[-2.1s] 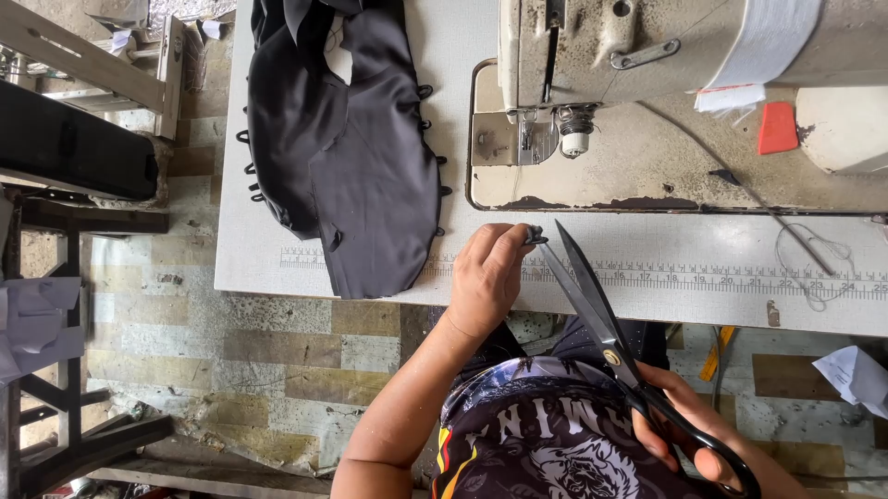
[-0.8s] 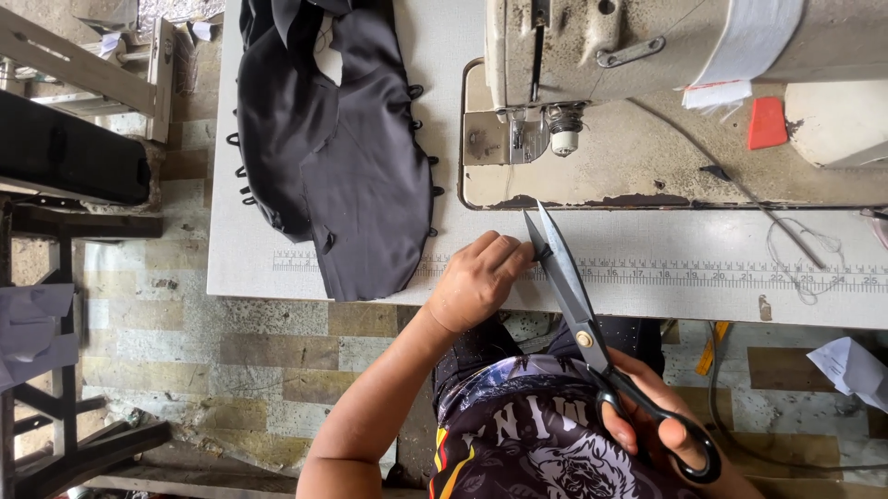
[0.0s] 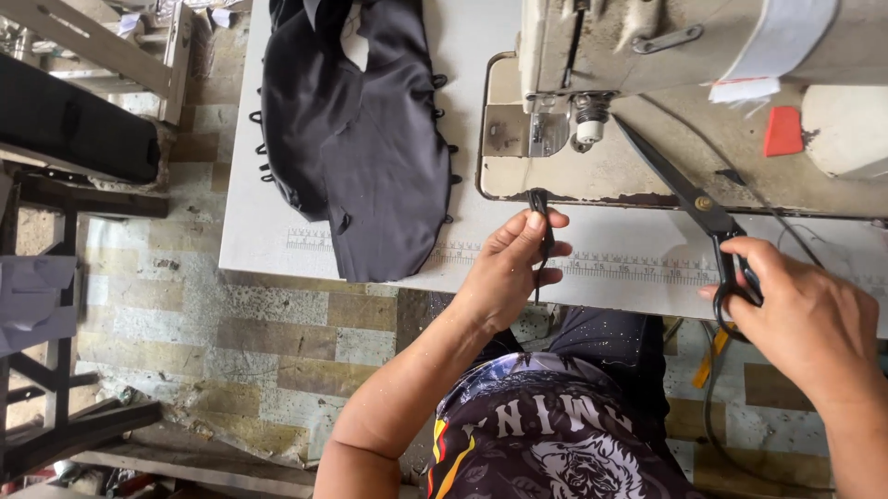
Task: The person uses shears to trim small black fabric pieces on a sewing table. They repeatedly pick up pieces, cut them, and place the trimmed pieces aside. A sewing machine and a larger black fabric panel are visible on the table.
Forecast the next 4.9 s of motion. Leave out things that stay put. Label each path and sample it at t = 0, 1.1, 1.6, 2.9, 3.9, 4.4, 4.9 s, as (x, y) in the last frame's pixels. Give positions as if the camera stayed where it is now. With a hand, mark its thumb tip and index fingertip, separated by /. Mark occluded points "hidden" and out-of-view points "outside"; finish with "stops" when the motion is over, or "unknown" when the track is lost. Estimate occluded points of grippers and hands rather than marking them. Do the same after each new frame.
large black tailor's shears: (703, 204) (695, 200) (723, 235) (569, 300) (727, 208) (711, 181) (711, 181)
bundle of short black fabric strips: (541, 222) (534, 212) (528, 190) (502, 198) (511, 205) (538, 211) (530, 210)
left hand: (539, 216)/(558, 227) (532, 215)/(552, 230) (524, 193)/(544, 199) (500, 203)/(524, 208) (506, 205)/(528, 206) (529, 211)/(553, 221) (526, 213)/(548, 223)
right hand: (712, 296)/(738, 247) (724, 285)/(734, 256) (768, 325)/(773, 246) (619, 382)/(586, 313) (743, 304)/(757, 260) (578, 485)/(545, 447) (680, 475)/(644, 429)

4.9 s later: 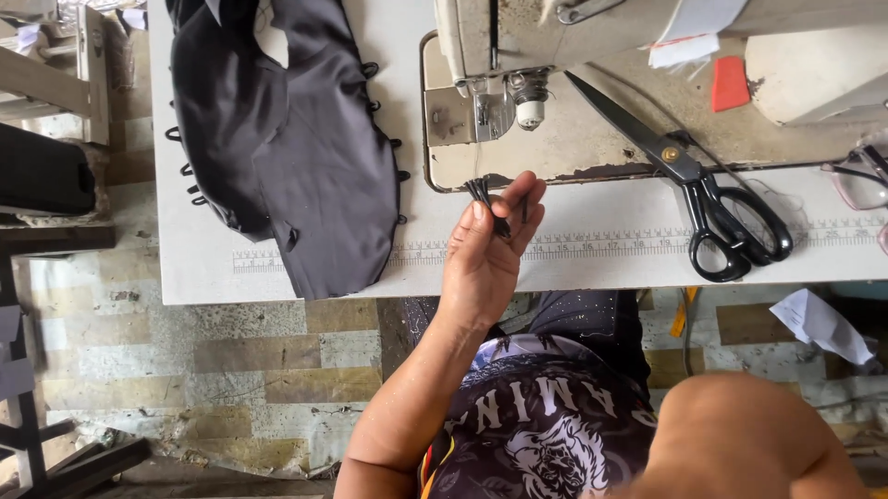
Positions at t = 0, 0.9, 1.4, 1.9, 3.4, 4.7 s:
large black tailor's shears: (670, 154) (670, 154) (670, 154) (670, 154) (630, 304) (599, 321)
bundle of short black fabric strips: (488, 207) (438, 213) (459, 218) (525, 233) (479, 184) (470, 202)
long thin black fabric cord: hidden (644, 160) (699, 136) stops
left hand: (486, 210)/(509, 218) (441, 212)/(458, 220) (477, 221)/(501, 230) (527, 248)/(523, 205) (485, 195)/(501, 193) (478, 214)/(489, 219)
right hand: outside/(618, 462) (659, 110)/(655, 115) (489, 230)/(484, 225) (562, 223)/(565, 228) (684, 343)/(646, 307) (714, 413)/(623, 324)

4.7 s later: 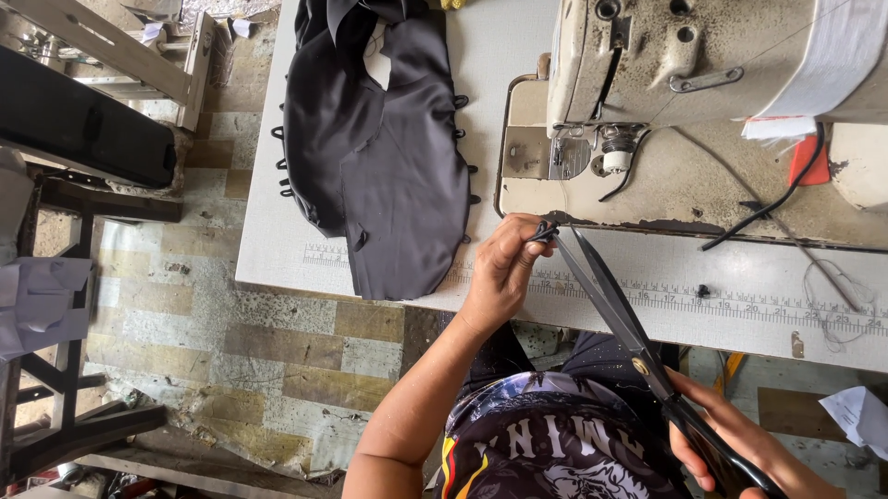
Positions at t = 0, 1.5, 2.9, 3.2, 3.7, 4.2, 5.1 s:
large black tailor's shears: (642, 366) (672, 346) (606, 237) stops
bundle of short black fabric strips: (542, 233) (557, 279) hidden (766, 171) stops
long thin black fabric cord: (777, 202) (777, 202) (777, 202) (618, 191) (576, 219) (603, 260) (636, 313)
left hand: (540, 244)/(548, 251) (542, 276)/(540, 274) (607, 296)/(612, 293) (577, 276)/(582, 262) (457, 251)/(460, 251) unknown
right hand: (758, 477)/(665, 373) (715, 463)/(706, 364) (704, 162)/(706, 164) (617, 196)/(621, 195) (639, 241)/(637, 226) (748, 207)/(737, 193) (717, 262)/(715, 252)

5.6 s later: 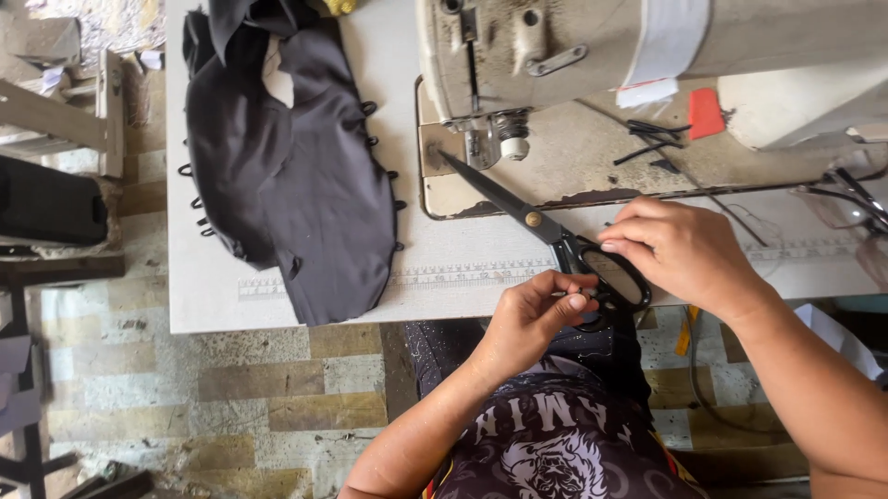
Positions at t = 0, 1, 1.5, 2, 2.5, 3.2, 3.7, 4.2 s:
bundle of short black fabric strips: (652, 140) (647, 137) (731, 162) (718, 167) stops
long thin black fabric cord: (594, 277) (581, 293) (584, 298) (547, 287) (560, 277) (544, 280) (546, 283) (572, 260)
left hand: (580, 297)/(577, 300) (571, 298)/(568, 302) (578, 305)/(575, 302) (541, 297)/(539, 290) (552, 287)/(548, 279) (539, 295)/(543, 282) (545, 298)/(546, 276) (568, 290)/(565, 278)
right hand: (605, 243)/(604, 238) (665, 139)/(675, 132) (769, 170)/(778, 147) (700, 195)/(701, 205) (720, 337)/(695, 311) (550, 299)/(549, 287) (549, 301)/(551, 296) (571, 257)/(572, 260)

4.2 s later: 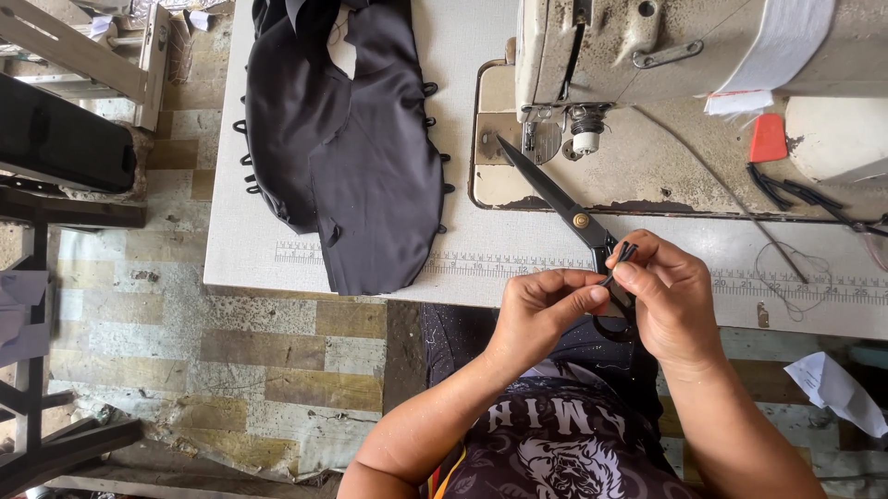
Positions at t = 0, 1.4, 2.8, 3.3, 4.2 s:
long thin black fabric cord: (617, 266) (626, 266) (612, 291) (604, 289) (627, 283)
left hand: (613, 295)/(609, 283) (597, 293)/(597, 293) (608, 298)/(604, 284) (600, 293)/(579, 279) (599, 296)/(607, 287)
right hand: (619, 262)/(619, 266) (648, 252)/(638, 248) (614, 301)/(615, 294) (605, 299)/(605, 283) (659, 286)/(653, 276)

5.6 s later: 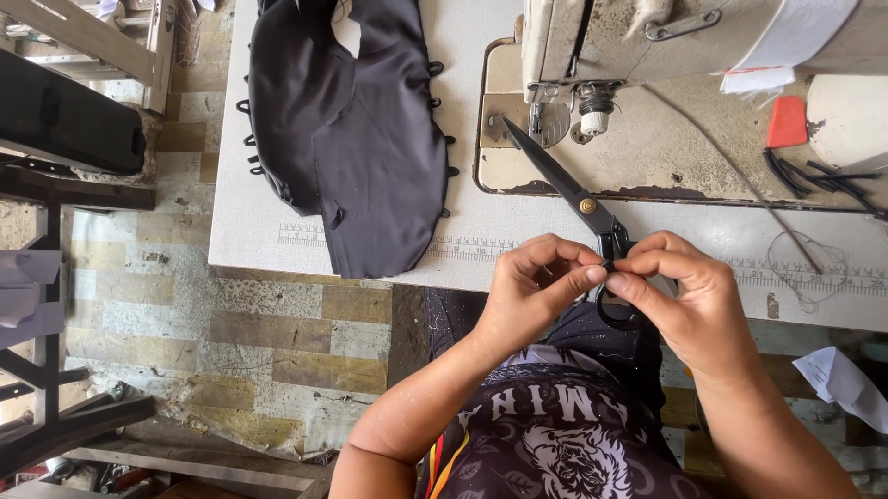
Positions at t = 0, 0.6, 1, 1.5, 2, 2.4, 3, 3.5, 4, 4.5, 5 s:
long thin black fabric cord: (609, 268) (603, 283) (614, 263) (632, 263) (638, 263) (627, 296) (609, 284) (618, 279) (617, 269) (634, 267) (636, 255)
left hand: (602, 271)/(597, 269) (597, 277)/(600, 270) (599, 278)/(596, 270) (603, 291)/(599, 274) (609, 299)/(600, 272) (599, 291)/(568, 283) (596, 316)/(584, 316) (610, 283)/(582, 278) (599, 284)/(595, 280) (602, 273)/(583, 232) (613, 284)/(618, 256)
right hand: (610, 281)/(615, 278) (596, 290)/(592, 292) (620, 266)/(609, 271) (644, 259)/(631, 263) (651, 263)/(638, 263) (696, 282)/(653, 285) (611, 302)/(611, 281) (624, 284)/(624, 284) (620, 275)/(632, 271) (633, 265)/(641, 258) (653, 250)/(651, 247)

